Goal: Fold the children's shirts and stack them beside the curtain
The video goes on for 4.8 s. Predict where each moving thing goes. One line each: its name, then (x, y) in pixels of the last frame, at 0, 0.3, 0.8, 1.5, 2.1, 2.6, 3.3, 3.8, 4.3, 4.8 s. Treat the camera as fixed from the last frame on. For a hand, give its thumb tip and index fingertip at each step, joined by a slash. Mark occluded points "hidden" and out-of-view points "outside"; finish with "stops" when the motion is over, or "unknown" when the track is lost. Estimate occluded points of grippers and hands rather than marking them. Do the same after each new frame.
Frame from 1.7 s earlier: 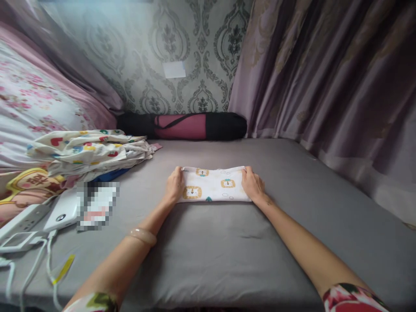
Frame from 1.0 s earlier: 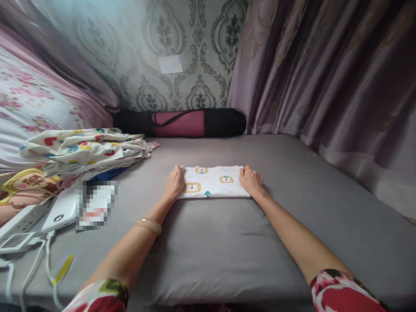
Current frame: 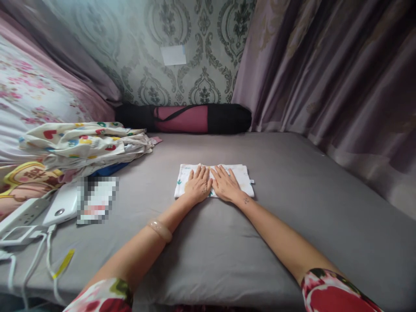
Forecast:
right hand: (214, 180)/(211, 169) (214, 180)/(211, 169) (211, 182)/(209, 170) (210, 177)/(208, 167) (218, 177)/(217, 167) (223, 176)/(223, 167) (234, 176)/(238, 167) (228, 176)/(232, 166) (220, 176)/(223, 166) (206, 176)/(209, 166)

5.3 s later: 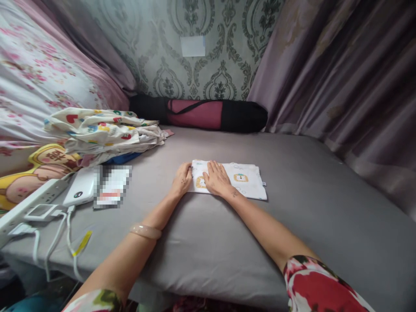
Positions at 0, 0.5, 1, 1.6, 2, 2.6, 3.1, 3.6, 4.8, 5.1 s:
white lion-print children's shirt: (228, 179) (227, 179) (227, 179) (222, 178) (224, 179) (226, 179) (238, 141) (229, 178) (224, 177) (224, 177)
left hand: (190, 169)/(195, 165) (186, 167)/(191, 163) (183, 163)/(190, 163) (200, 167)/(201, 163) (203, 164)/(203, 162) (206, 163)/(203, 160) (200, 138)/(201, 136) (194, 177)/(202, 175) (220, 175)/(220, 167) (222, 179)/(220, 169)
right hand: (205, 172)/(209, 162) (197, 172)/(202, 161) (187, 174)/(190, 164) (237, 170)/(236, 162) (250, 167)/(246, 166) (252, 167)/(250, 165) (272, 152)/(266, 149) (256, 174)/(248, 175) (229, 173)/(231, 163) (230, 175)/(233, 166)

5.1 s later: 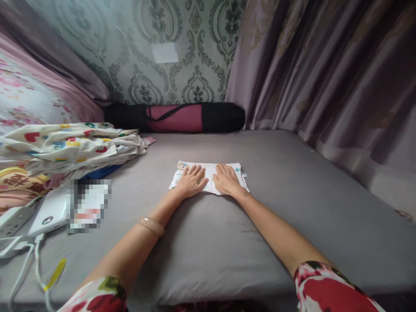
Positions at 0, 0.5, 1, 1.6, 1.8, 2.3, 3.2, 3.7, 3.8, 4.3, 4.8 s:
white lion-print children's shirt: (209, 178) (209, 177) (209, 178) (209, 178) (210, 178) (210, 178) (209, 178) (209, 179) (211, 178) (264, 170) (329, 174)
left hand: (207, 180)/(205, 170) (198, 176)/(196, 166) (193, 174)/(193, 168) (183, 171)/(184, 165) (182, 172)/(183, 165) (172, 169)/(178, 164) (181, 172)/(175, 179) (187, 172)/(180, 176) (188, 169)/(183, 172) (242, 153)/(236, 155) (306, 164)/(299, 165)
right hand: (215, 175)/(217, 166) (222, 174)/(224, 166) (225, 174)/(228, 165) (217, 171)/(219, 163) (203, 176)/(204, 167) (183, 177)/(186, 167) (245, 175)/(246, 183) (235, 176)/(240, 181) (236, 179)/(239, 182) (287, 175)/(291, 177) (356, 169)/(356, 169)

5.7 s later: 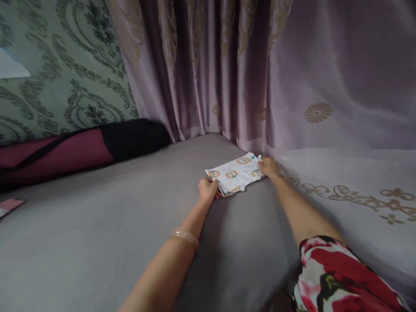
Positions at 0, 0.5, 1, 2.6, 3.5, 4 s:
white lion-print children's shirt: (235, 174) (228, 180) (110, 264) stops
left hand: (217, 181)/(217, 182) (216, 182)/(215, 178) (178, 181)/(182, 180) unknown
right hand: (259, 162)/(259, 162) (249, 165)/(249, 161) (199, 182)/(197, 178) (117, 230)/(120, 225) (42, 261)/(72, 203) (65, 207)/(75, 191)

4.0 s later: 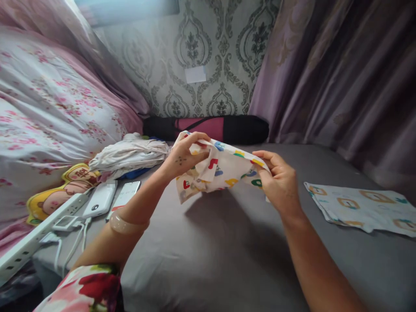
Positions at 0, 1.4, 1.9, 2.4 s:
cream collared shirt with colorful letters: (218, 168) (235, 195) (240, 195) (234, 192)
left hand: (209, 153)/(210, 143) (218, 159)/(215, 154) (208, 167)/(220, 175) (207, 164)/(210, 167)
right hand: (254, 163)/(252, 156) (245, 174)/(245, 175) (257, 175)/(256, 173) (260, 168)/(258, 168)

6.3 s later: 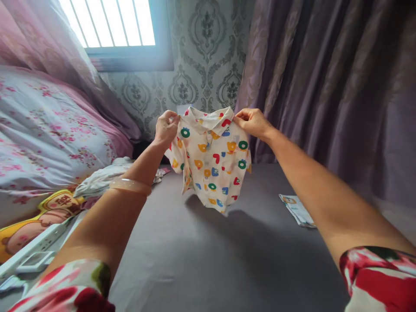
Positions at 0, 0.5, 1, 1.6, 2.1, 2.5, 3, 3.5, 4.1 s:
cream collared shirt with colorful letters: (211, 160) (201, 145) (208, 241) (212, 246) (212, 227) (212, 224) (212, 222) (211, 220) (210, 217)
right hand: (227, 118)/(232, 122) (256, 109)/(251, 105) (246, 140)/(247, 143) (228, 189)/(230, 189) (226, 179)/(227, 180) (226, 177)/(227, 179) (221, 176)/(222, 177) (239, 177)/(244, 183) (247, 178)/(246, 178)

